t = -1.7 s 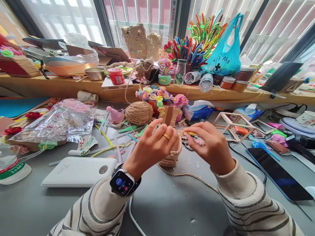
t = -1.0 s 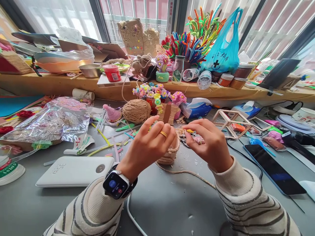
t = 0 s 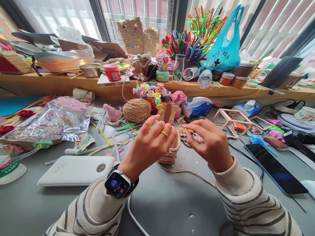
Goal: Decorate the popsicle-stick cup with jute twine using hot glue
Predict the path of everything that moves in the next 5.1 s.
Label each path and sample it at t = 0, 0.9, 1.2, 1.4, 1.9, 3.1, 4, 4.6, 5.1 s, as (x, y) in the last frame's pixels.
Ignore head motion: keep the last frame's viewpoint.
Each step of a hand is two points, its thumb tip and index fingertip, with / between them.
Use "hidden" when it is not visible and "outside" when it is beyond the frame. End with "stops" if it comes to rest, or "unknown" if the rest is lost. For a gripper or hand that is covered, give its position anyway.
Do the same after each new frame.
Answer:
right hand: (188, 131)/(184, 128) (185, 132)/(184, 131) (189, 131)/(186, 124) (174, 169)/(161, 159) (146, 204)/(125, 193) (141, 217)/(116, 216) (146, 215)/(122, 201) stops

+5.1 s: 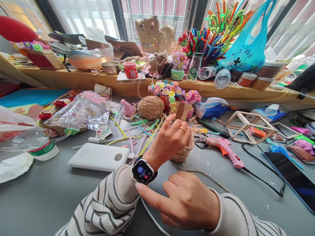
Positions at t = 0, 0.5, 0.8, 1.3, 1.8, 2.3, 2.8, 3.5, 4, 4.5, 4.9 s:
right hand: (161, 204)/(138, 188) (159, 204)/(139, 188) (159, 204)/(138, 189) (145, 190)/(150, 159) (146, 182)/(146, 160) (144, 186)/(146, 159) (198, 130)/(196, 123) (201, 126)/(196, 122) (201, 128)/(197, 125) (198, 130)/(196, 128) (199, 130)/(196, 127)

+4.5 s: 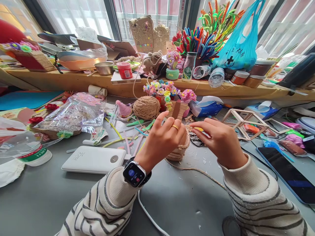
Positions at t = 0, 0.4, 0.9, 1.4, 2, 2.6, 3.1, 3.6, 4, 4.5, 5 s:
right hand: (193, 129)/(191, 127) (193, 129)/(191, 126) (193, 128)/(192, 128) (194, 129)/(192, 128) (195, 130)/(193, 129) (196, 130)/(194, 128) (195, 129)/(192, 128) (196, 135)/(187, 128) (150, 197)/(132, 188) (149, 200)/(130, 196) (178, 157)/(174, 152)

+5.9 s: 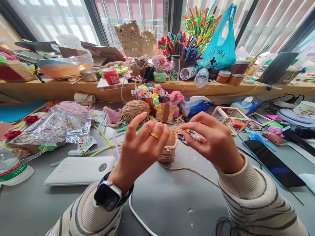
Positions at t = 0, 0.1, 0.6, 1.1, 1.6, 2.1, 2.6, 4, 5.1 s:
right hand: (184, 132)/(180, 128) (183, 132)/(180, 128) (183, 130)/(181, 129) (181, 129)/(180, 126) (134, 220)/(111, 206) (129, 214)/(104, 197) (132, 222)/(108, 208) (134, 222)/(114, 210) (177, 149)/(170, 139)

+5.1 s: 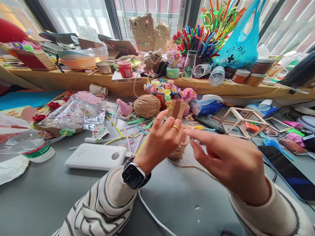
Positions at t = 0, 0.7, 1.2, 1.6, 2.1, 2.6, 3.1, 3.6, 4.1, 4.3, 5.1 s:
short piece of jute twine: hidden hidden hidden (189, 123) (189, 125) (190, 125) (190, 123) (190, 121) (193, 119) (202, 116) (202, 116)
left hand: (179, 128)/(181, 128) (178, 126)/(180, 127) (172, 121)/(175, 122) (176, 123)/(178, 123) (179, 124)/(181, 125) (181, 126)/(182, 126) (178, 125)/(181, 125) (177, 124)/(179, 124) (174, 123)/(177, 123) (168, 118)/(170, 120) (160, 140)/(155, 120)
right hand: (194, 144)/(187, 134) (207, 124)/(202, 121) (205, 126)/(201, 121) (199, 129)/(193, 123) (196, 129)/(193, 126) (195, 126)/(193, 126) (198, 126)/(194, 124) (198, 126)/(194, 122) (202, 125)/(196, 120) (207, 120)/(202, 118) (207, 119)/(203, 121)

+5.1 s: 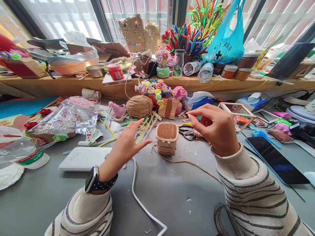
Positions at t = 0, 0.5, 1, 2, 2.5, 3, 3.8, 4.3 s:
popsicle-stick cup with twine trim: (167, 138) (167, 136) (160, 137) (165, 141) stops
short piece of jute twine: (187, 113) (187, 114) (185, 117) (163, 134) (165, 132) (163, 136) (164, 138) (164, 138)
left hand: (151, 139)/(145, 120) (175, 150)/(161, 124) (151, 136)/(163, 132) (160, 148)/(172, 137) (158, 150)/(170, 135) stops
right hand: (191, 116)/(188, 118) (191, 117)/(189, 117) (189, 119)/(188, 120) (167, 137)/(162, 136) (173, 136)/(167, 134) (171, 140)/(163, 138) (171, 141)/(164, 138) (169, 140)/(164, 140)

